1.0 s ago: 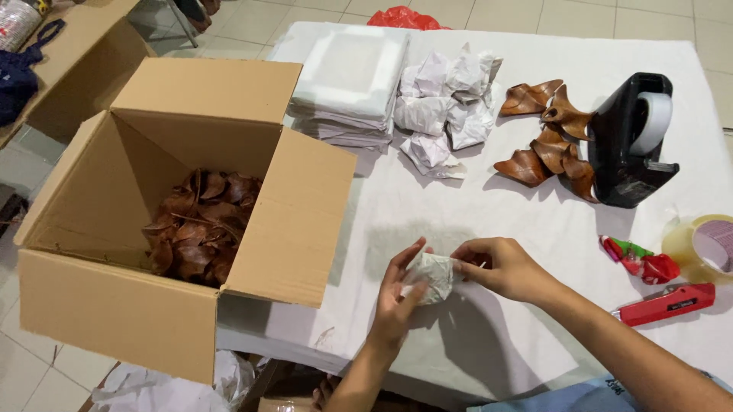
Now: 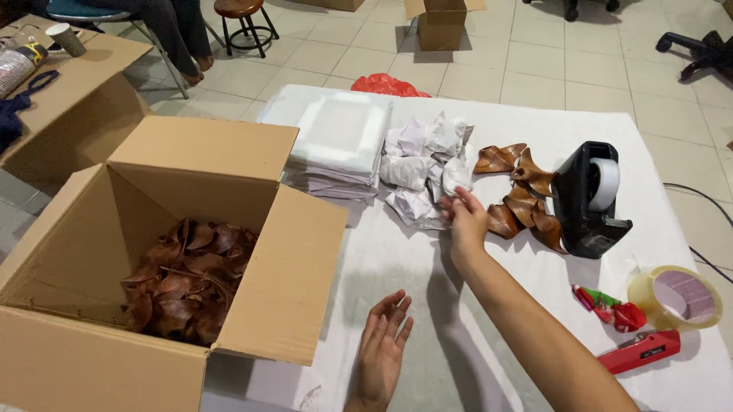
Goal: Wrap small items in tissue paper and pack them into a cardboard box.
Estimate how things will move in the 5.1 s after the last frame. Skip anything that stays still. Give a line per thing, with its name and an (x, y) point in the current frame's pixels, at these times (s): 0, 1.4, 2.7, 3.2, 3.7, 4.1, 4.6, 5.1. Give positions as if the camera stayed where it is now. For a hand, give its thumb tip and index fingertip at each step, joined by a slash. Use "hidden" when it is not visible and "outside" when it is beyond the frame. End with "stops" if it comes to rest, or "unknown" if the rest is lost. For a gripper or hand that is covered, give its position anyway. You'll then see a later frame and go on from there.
white tissue paper sheet: hidden hidden hidden hidden outside outside outside (409, 352)
left hand: (382, 316)/(395, 297) outside outside outside outside outside outside (402, 335)/(375, 313)
right hand: (455, 205)/(455, 189) (394, 297)/(400, 260) outside (318, 396)/(301, 348) outside/(299, 367) outside/(312, 395) (391, 375)/(414, 406) (476, 271)/(478, 241)

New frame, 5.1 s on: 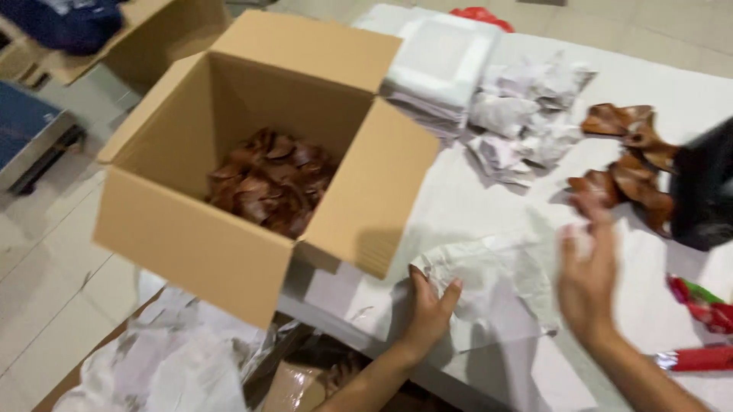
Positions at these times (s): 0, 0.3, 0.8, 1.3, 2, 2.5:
white tissue paper sheet: (493, 286) (557, 284) (545, 295) (564, 283) stops
curved brown wooden piece: (655, 211) (655, 211) (655, 211) (655, 211) (673, 198) (480, 268)
left hand: (455, 282)/(430, 256) (471, 286)/(453, 243) (488, 312)/(472, 265) (486, 312)/(469, 264) (482, 310)/(468, 262) (475, 311)/(461, 263)
right hand: (559, 232)/(569, 201) (471, 279)/(479, 238) (488, 263)/(491, 226) (592, 222)/(588, 218) (664, 194)/(678, 173) (508, 297)/(491, 267)

